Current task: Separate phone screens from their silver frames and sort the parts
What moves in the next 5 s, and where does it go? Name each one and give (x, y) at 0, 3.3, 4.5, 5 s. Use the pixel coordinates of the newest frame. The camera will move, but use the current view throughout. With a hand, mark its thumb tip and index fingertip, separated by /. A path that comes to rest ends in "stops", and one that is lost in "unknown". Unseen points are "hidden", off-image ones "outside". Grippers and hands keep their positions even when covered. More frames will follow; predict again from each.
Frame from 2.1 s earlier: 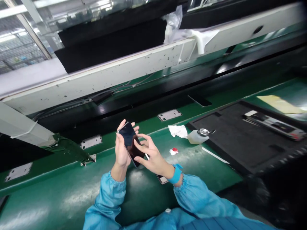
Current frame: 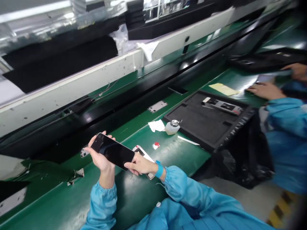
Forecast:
black phone screen: (113, 151) (150, 106) stops
black phone screen: hidden (146, 132) (128, 126) (137, 134)
silver phone frame: (157, 107) (146, 157) (133, 148) (129, 161)
left hand: (82, 146)/(97, 137) (142, 140)/(151, 137) (127, 136)/(131, 126) (107, 139)/(131, 128)
right hand: (122, 167)/(133, 174) (160, 135)/(148, 131) (157, 135)/(159, 140) (155, 139)/(156, 141)

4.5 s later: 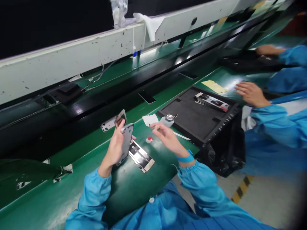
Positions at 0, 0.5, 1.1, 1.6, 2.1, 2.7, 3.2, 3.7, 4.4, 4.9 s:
black phone screen: (120, 119) (131, 128) (158, 137) (158, 134) (144, 145) (133, 139) (129, 142) (126, 143) (120, 141) (118, 150)
silver phone frame: (125, 144) (119, 159) (115, 177) (115, 177) (107, 146) (115, 150) (117, 154) (120, 152) (116, 148) (117, 153)
left hand: (120, 131)/(124, 120) (95, 135)/(124, 122) (85, 149)/(120, 130) (85, 149)/(117, 130) (79, 137)/(90, 117) (105, 150)/(102, 129) (111, 145)/(107, 129) (115, 145)/(110, 129) (112, 146)/(105, 128) (95, 141)/(111, 126)
right hand: (151, 130)/(152, 135) (148, 133)/(148, 135) (157, 142)/(143, 148) (161, 147)/(145, 140) (149, 170)/(136, 144) (135, 163)/(127, 132) (135, 168)/(124, 139) (129, 169)/(121, 136) (127, 169)/(119, 136) (127, 158)/(123, 131)

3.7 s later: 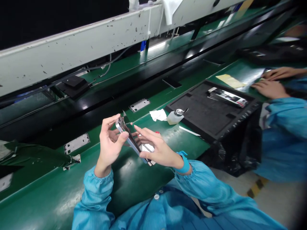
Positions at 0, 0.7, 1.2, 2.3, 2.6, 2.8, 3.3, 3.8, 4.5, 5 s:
black phone screen: (134, 134) (133, 132) (132, 141) (128, 139) (122, 136) (122, 136) (127, 131) (140, 103) (151, 95) (151, 95)
silver phone frame: (131, 140) (127, 136) (128, 142) (127, 140) (123, 137) (122, 137) (124, 133) (134, 106) hidden hidden
black phone screen: (148, 152) (148, 152) (148, 152) (148, 152) (148, 152) (148, 152) (148, 152) (145, 146) (156, 132) (166, 121)
silver phone frame: (140, 105) (140, 105) (140, 105) (140, 105) (140, 105) (140, 105) (140, 105) (140, 105) (140, 105) (196, 62)
left hand: (127, 132)/(121, 117) (124, 133)/(116, 116) (107, 128)/(121, 115) (103, 117)/(118, 115) (94, 118)/(109, 114) (91, 120)/(107, 115) (92, 120)/(106, 114) (129, 91)/(129, 94) (138, 87)/(133, 87) (167, 90)/(162, 85)
right hand: (139, 157)/(131, 126) (137, 158)/(129, 126) (137, 147)/(133, 121) (140, 140)/(140, 153) (136, 148)/(144, 160) (129, 150)/(142, 161) (130, 158)/(131, 160) (145, 165)/(143, 142) unknown

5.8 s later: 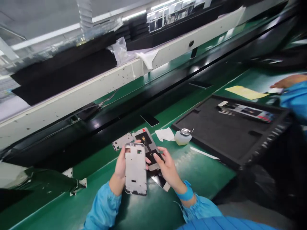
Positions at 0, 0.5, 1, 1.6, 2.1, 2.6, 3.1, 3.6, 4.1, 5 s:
black phone screen: (148, 149) (152, 150) (150, 153) (134, 140) (126, 151) (163, 154) (143, 172) (128, 161) (126, 159) (118, 164)
silver phone frame: (135, 169) (154, 176) (149, 173) (119, 173) (125, 184) (123, 182) (115, 163) (128, 167) (127, 165) (121, 165)
left hand: (124, 142)/(140, 141) (151, 171)/(155, 151) (156, 177)/(156, 153) (106, 148)/(128, 137) (102, 155)/(131, 144) (96, 157)/(118, 142) (90, 156)/(101, 139) (113, 167)/(115, 146) (120, 160)/(118, 145) (111, 162)/(112, 145)
right hand: (154, 153)/(154, 150) (158, 149)/(156, 139) (158, 147)/(159, 151) (159, 155)/(167, 158) (142, 165)/(143, 177) (174, 171)/(152, 161) (155, 190)/(143, 168) (139, 186)/(132, 157) (134, 186)/(131, 155) (129, 189)/(124, 159)

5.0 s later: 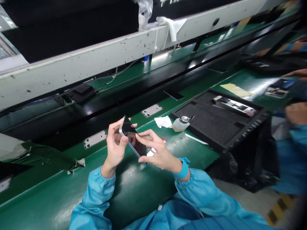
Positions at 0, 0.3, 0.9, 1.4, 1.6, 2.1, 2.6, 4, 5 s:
black phone screen: (134, 137) (132, 145) (146, 157) (136, 147) (122, 138) (121, 138) (120, 139) (153, 104) (168, 93)
silver phone frame: (131, 141) (132, 146) (146, 157) (137, 148) (122, 139) (122, 139) (120, 140) (148, 108) hidden
black phone screen: (151, 151) (151, 151) (151, 151) (151, 151) (151, 151) (151, 151) (151, 151) (161, 147) (180, 135)
silver phone frame: (152, 111) (152, 111) (152, 111) (152, 111) (152, 111) (152, 111) (152, 111) (152, 111) (166, 94)
left hand: (125, 136)/(124, 121) (112, 130)/(127, 121) (134, 136)/(146, 133) (118, 121)/(130, 124) (100, 118)/(110, 117) (94, 122)/(105, 119) (92, 123)/(105, 120) (146, 92)/(140, 93) (131, 92)/(133, 89)
right hand: (137, 163)/(131, 137) (140, 153)/(136, 130) (141, 134)/(144, 147) (141, 133)/(140, 144) (137, 145)/(143, 162) (129, 152)/(142, 167) (137, 146)/(141, 163) (167, 161)/(167, 148) (185, 139)/(184, 140)

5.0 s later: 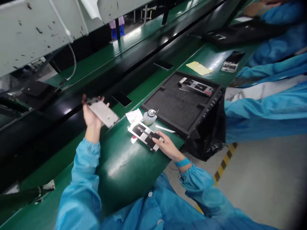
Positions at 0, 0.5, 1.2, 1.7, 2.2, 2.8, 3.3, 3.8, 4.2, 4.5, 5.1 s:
black phone screen: (145, 135) (123, 131) (130, 139) (119, 148) (114, 152) (88, 133) (113, 137) (135, 151) (107, 169) (108, 169) (87, 165)
silver phone frame: (103, 112) (112, 185) (131, 171) (123, 162) (120, 167) (82, 163) (92, 193) (64, 205) (54, 182) (57, 179) (63, 182)
left hand: (84, 98)/(88, 92) (104, 143)/(119, 135) (128, 154)/(125, 140) (129, 167)/(125, 144) (126, 171)/(123, 147) (98, 154)/(101, 130) (93, 148)/(114, 133) (53, 162)/(87, 146) (43, 168)/(62, 138) (37, 177)/(57, 146) (52, 178)/(55, 153)
right hand: (151, 138)/(152, 137) (122, 153)/(128, 135) (128, 138)/(129, 132) (127, 138)/(129, 136) (123, 141)/(128, 134) (128, 139)/(135, 140) (128, 142)/(124, 144) (150, 152)/(125, 148) (125, 183)/(113, 158) (127, 181)/(113, 159) (111, 185)/(99, 152)

